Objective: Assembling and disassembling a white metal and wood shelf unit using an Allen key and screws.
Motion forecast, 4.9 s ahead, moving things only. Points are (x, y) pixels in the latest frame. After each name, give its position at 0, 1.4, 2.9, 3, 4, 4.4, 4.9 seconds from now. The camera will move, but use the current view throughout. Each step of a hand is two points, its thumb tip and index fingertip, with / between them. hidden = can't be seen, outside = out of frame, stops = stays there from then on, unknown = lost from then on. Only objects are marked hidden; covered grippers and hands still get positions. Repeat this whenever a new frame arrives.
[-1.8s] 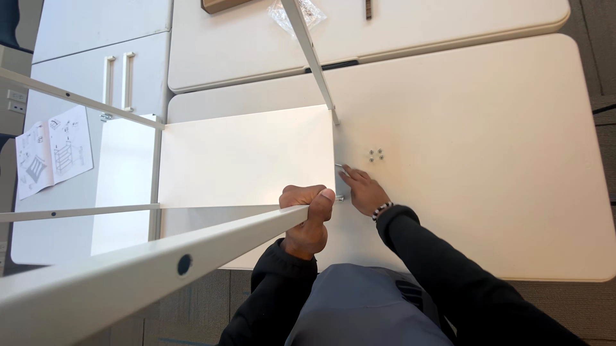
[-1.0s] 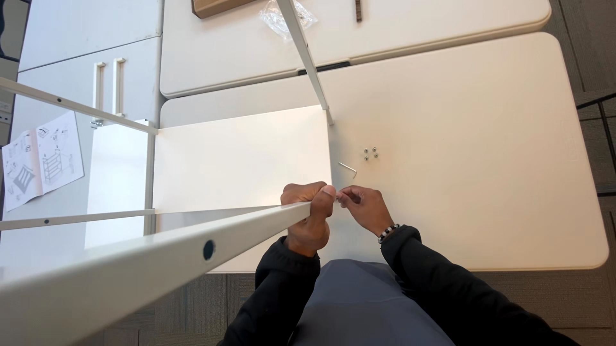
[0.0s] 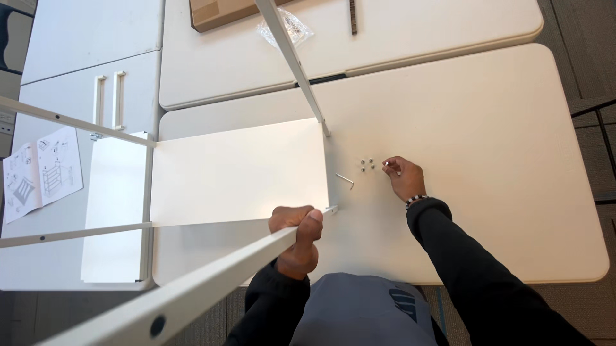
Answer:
white metal leg: (294, 234) (300, 221) (388, 222) (363, 230) outside (245, 314) (453, 251)
left hand: (312, 207)/(309, 244) (316, 200)/(314, 238) (399, 230)/(392, 224) (373, 243)/(362, 240) outside (204, 341)/(208, 328) (455, 258)/(447, 252)
right hand: (385, 168)/(385, 166) (348, 218)/(344, 208) (500, 288)/(493, 273) (482, 275)/(474, 262) (264, 342)/(255, 327) (360, 327)/(356, 311) outside/(528, 337)

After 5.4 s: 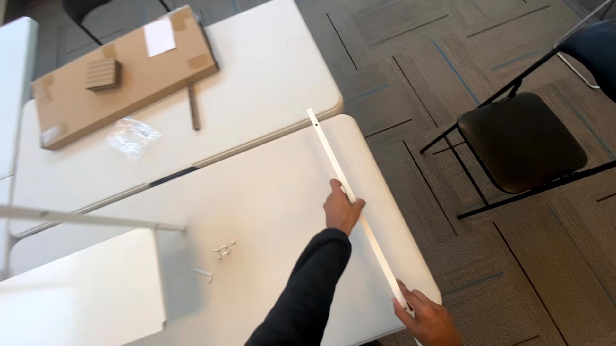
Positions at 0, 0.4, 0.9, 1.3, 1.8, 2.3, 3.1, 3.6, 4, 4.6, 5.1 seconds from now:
white metal leg: (357, 208) (360, 191) (355, 182) stops
white metal leg: (111, 221) (111, 221) (111, 221) (111, 221) (111, 221) (111, 221) (106, 246) (46, 277) (42, 270) stops
Allen key: (204, 273) (204, 273) (204, 273) (204, 273) (204, 273) (215, 274) (214, 296) (188, 270) (182, 269) stops
left hand: (360, 200)/(344, 190) (360, 175)/(347, 166) (361, 184)/(344, 175) (304, 246)/(301, 249) (171, 297)/(175, 298) (92, 244)/(85, 231) (107, 273)/(113, 272) outside/(70, 263) outside/(47, 275) outside/(49, 276) outside/(46, 276)
right hand: (395, 306)/(397, 282) (386, 270)/(388, 251) (386, 252)/(392, 239) (340, 225)/(326, 232) (210, 272)/(211, 273) (217, 285)/(217, 279) (207, 294)/(207, 289) (177, 273)/(186, 262) (172, 269)/(178, 262) stops

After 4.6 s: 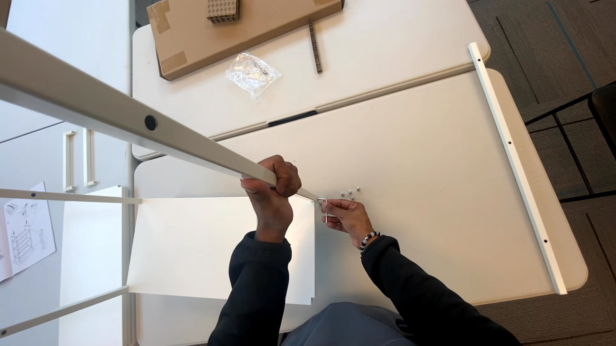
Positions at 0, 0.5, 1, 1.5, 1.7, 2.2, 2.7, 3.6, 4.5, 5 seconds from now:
white metal leg: (279, 181) (277, 181) (273, 177) (264, 171) (264, 169) (254, 161) (257, 162) (249, 167) (265, 177) (267, 174)
Allen key: (326, 210) (325, 208) (322, 205) (316, 200) (314, 195) (316, 181) (313, 193) (312, 202) (316, 197) (316, 203)
silver screw: (320, 200) (318, 201) (316, 199) (310, 198) (309, 195) (309, 190) (305, 195) stops
left hand: (237, 189)/(279, 189) (240, 187)/(278, 189) (235, 184)/(274, 187) (227, 176)/(267, 182) (226, 172)/(267, 179) (217, 166)/(263, 172) (222, 162)/(264, 171) (211, 172)/(255, 176) (232, 187)/(272, 188) (238, 184)/(276, 186)
right hand: (323, 206)/(324, 203) (319, 206)/(322, 205) (320, 218)/(319, 203) (319, 214)/(314, 207) (323, 208)/(315, 204) (316, 182)/(315, 180) (321, 189)/(317, 183) (335, 192)/(319, 190) (338, 186)/(328, 185) (342, 192)/(325, 188)

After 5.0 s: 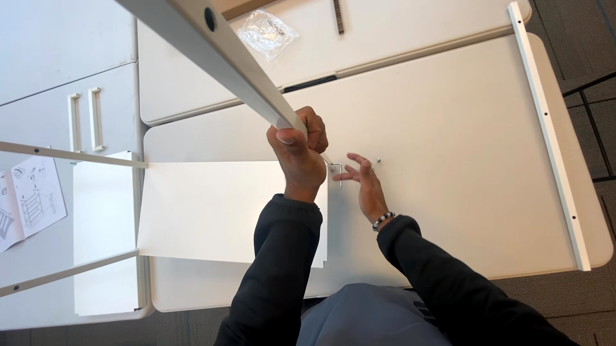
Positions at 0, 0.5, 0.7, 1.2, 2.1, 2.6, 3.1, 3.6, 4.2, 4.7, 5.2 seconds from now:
white metal leg: (302, 132) (302, 134) (301, 130) (298, 137) (297, 138) (296, 137) (295, 139) (295, 141) (298, 136) (287, 136) (292, 134)
Allen key: (340, 172) (340, 155) (339, 171) (340, 155) (340, 154) (339, 165) (339, 173) (338, 166) (345, 150) (385, 168) (405, 176)
silver screw: (331, 164) (331, 165) (331, 163) (330, 165) (329, 165) (329, 165) (329, 166) (330, 165) (331, 166) (349, 193) (349, 193)
left hand: (278, 138)/(312, 146) (277, 142)/(312, 147) (278, 140)/(311, 146) (271, 145)/(306, 149) (269, 147)/(305, 151) (269, 148)/(305, 149) (268, 147)/(304, 150) (267, 150)/(304, 151) (273, 148)/(308, 151) (260, 148)/(297, 150) (268, 144)/(302, 147)
right hand: (372, 159)/(350, 157) (373, 133)/(349, 131) (374, 152)/(347, 150) (362, 135)/(344, 139) (363, 131)/(335, 149) (366, 154)/(334, 171) (357, 150)/(331, 166) (342, 149)/(331, 158) (342, 151)/(335, 157) (371, 168)/(374, 169) (396, 180)/(396, 173)

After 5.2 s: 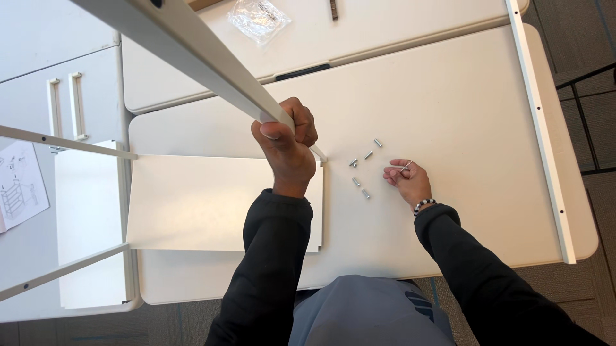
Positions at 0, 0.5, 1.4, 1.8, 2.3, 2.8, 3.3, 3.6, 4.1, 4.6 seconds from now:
white metal leg: (287, 123) (289, 120) (256, 180) (349, 152) (475, 99) (506, 101) (514, 98) stops
Allen key: (400, 167) (381, 191) (381, 180) stops
silver screw: (366, 194) (366, 194) (366, 194) (366, 194) (366, 194) (366, 194) (366, 194) (366, 194) (366, 194) (342, 101)
left hand: (262, 133)/(298, 137) (263, 132)/(299, 136) (211, 197)/(237, 170) (285, 137)/(297, 109) (493, 57)/(480, 58) (507, 75)/(498, 73) (512, 80)/(488, 62) (453, 131)/(451, 131) (342, 179)/(341, 175) (350, 164)/(352, 162)
right hand: (391, 171)/(392, 164) (377, 200)/(378, 188) (378, 205)/(381, 189) (446, 231)/(450, 212) (512, 229)/(512, 223) (516, 221)/(532, 230) (521, 220)/(541, 216) (504, 200)/(508, 196) (423, 173)/(419, 158) (408, 173)/(418, 130)

